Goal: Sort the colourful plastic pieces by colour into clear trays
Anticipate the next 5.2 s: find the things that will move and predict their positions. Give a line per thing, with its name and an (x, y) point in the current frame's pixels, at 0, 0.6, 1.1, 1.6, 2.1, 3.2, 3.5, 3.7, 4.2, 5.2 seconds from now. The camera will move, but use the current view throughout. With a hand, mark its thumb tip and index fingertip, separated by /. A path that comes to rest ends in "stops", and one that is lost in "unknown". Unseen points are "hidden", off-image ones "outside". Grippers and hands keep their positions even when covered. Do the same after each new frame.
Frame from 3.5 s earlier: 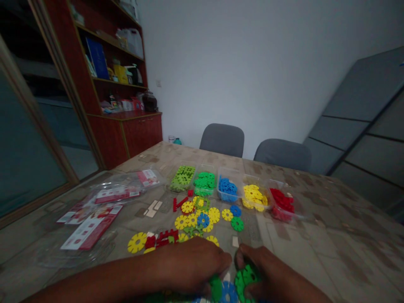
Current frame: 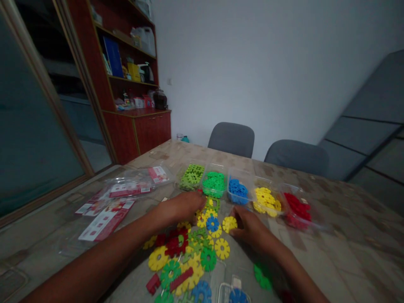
large yellow disc: (230, 225) (225, 246) (232, 247) (235, 239) (267, 198) hidden hidden hidden hidden hidden
large yellow disc: (222, 248) (228, 260) (231, 256) (238, 246) (267, 202) hidden hidden hidden hidden hidden
small yellow disc: hidden hidden (184, 220) (186, 224) (185, 224) (187, 212) (234, 200) (270, 183) hidden hidden
red square frame piece: (177, 244) (177, 244) (177, 244) (177, 244) (177, 244) (177, 244) (177, 244) (177, 244) (177, 244) (211, 236)
large yellow disc: (149, 242) (149, 242) (149, 242) (149, 242) (149, 242) (149, 242) (149, 242) (149, 242) (149, 242) (183, 231)
large yellow disc: (159, 258) (159, 258) (159, 258) (159, 258) (159, 258) (159, 258) (159, 258) (159, 258) (159, 258) (182, 250)
blue disc: (213, 224) (213, 224) (213, 224) (213, 224) (213, 224) (213, 224) (213, 224) (213, 224) (213, 224) (230, 240)
left hand: (193, 225)/(202, 211) (185, 228)/(190, 218) (176, 225)/(185, 219) (176, 232)/(195, 226) (175, 232)/(191, 224) (190, 219)/(193, 212) (239, 206)/(239, 201) (271, 190)/(269, 181) (197, 203)/(200, 198) (183, 239)/(191, 229)
right hand: (235, 231)/(233, 224) (231, 261)/(223, 241) (235, 262)/(224, 243) (241, 247)/(231, 239) (268, 205)/(263, 199) (273, 195)/(266, 193) (286, 192)/(278, 189) (293, 192)/(283, 189) (244, 220)/(236, 214) (220, 248)/(211, 228)

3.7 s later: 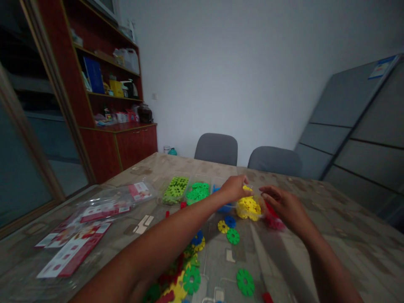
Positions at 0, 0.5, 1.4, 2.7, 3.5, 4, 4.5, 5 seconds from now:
red square frame piece: (151, 262) (151, 262) (188, 248) (217, 234) stops
large yellow disc: (123, 265) (123, 265) (161, 249) (175, 254) (172, 254) (174, 253) (177, 240) (238, 199)
large yellow disc: (135, 284) (135, 284) (160, 270) (160, 270) (171, 257) (174, 256) (177, 242) (239, 201)
blue disc: (198, 238) (198, 238) (210, 251) hidden (231, 267) stops
large yellow disc: (174, 290) (174, 290) (174, 290) (174, 290) (176, 292) outside (237, 214) (251, 205)
left hand: (249, 196)/(247, 187) (177, 217)/(182, 212) (162, 258)/(171, 246) (150, 281)/(161, 260) (167, 270)/(187, 243) (170, 268)/(173, 251) (178, 246)/(181, 246) (239, 203)/(237, 201)
right hand: (265, 195)/(258, 193) (224, 228)/(217, 223) (201, 261)/(192, 242) (196, 267)/(192, 259) outside/(175, 280) outside/(177, 294) (238, 216)/(236, 213) (264, 196)/(259, 193)

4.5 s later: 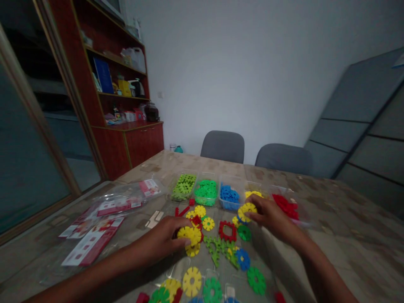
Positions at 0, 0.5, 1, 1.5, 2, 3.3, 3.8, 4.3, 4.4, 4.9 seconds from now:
red square frame piece: (228, 231) (228, 231) (228, 231) (219, 244) hidden (236, 254) stops
large yellow disc: (189, 236) (248, 197) hidden hidden hidden hidden hidden hidden hidden hidden
large yellow disc: (189, 238) (249, 199) hidden hidden hidden hidden hidden hidden hidden hidden
large yellow disc: (247, 212) (262, 204) hidden hidden hidden hidden hidden hidden hidden hidden
small yellow disc: hidden hidden hidden hidden hidden (218, 231) (218, 235) (213, 242) (217, 236) (260, 200)
small yellow disc: hidden hidden hidden hidden hidden hidden (186, 233) (184, 235) (186, 233) (205, 220)
left hand: (189, 242)/(192, 242) (249, 201)/(247, 199) (208, 210)/(210, 213) (189, 219)/(192, 220) (189, 218)/(195, 208) (188, 232)/(195, 228) (184, 243)/(194, 233) (182, 231)/(185, 237) (183, 230)/(186, 235) (203, 218)/(205, 222)
right hand: (248, 215)/(246, 211) (275, 194)/(270, 191) (249, 222)/(242, 221) (217, 237)/(214, 241) (199, 227)/(196, 213) (223, 237)/(223, 231) (223, 236)/(216, 227) (217, 246)/(216, 239) (222, 240)/(221, 234) (270, 197)/(270, 197)

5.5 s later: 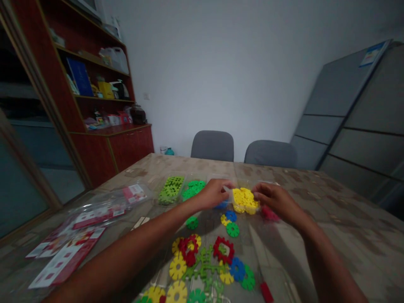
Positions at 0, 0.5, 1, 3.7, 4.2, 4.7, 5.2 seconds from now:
large green disc: (247, 278) (247, 278) (247, 278) (197, 276) (215, 236) hidden hidden
small green disc: (192, 222) (192, 222) (193, 224) (153, 281) (183, 187) hidden hidden
green disc: (233, 229) (233, 229) (228, 230) (196, 272) (215, 231) hidden hidden
left hand: (228, 194)/(235, 190) (174, 239)/(180, 245) (188, 232)/(196, 230) (150, 279)/(156, 279) (179, 189)/(185, 184) (167, 210)/(175, 206) (179, 271)/(184, 260)
right hand: (254, 195)/(252, 197) (238, 230)/(234, 227) (234, 230)/(229, 225) (198, 299)/(184, 278) (214, 238)/(214, 236) (207, 187)/(202, 182) (226, 266)/(217, 252)

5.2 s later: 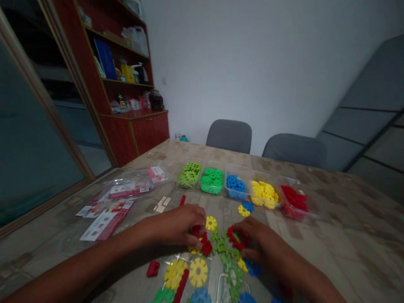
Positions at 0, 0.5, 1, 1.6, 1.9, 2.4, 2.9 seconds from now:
red square frame piece: (236, 237) (239, 233) (235, 227) (241, 227) stops
lime green frame piece: (219, 242) (219, 241) (222, 236) (218, 250) (223, 245) (226, 247) (220, 240)
left hand: (201, 250)/(205, 241) (215, 267)/(225, 235) (206, 246)/(225, 224) (208, 224)/(214, 223) (215, 255)/(222, 238) (222, 262)/(222, 251) (217, 263)/(224, 241)
right hand: (246, 254)/(237, 240) (245, 249)/(236, 241) (236, 250)/(229, 242) (228, 239)/(223, 245) (235, 236)/(230, 240) (248, 274)/(246, 271) (248, 258)/(247, 262)

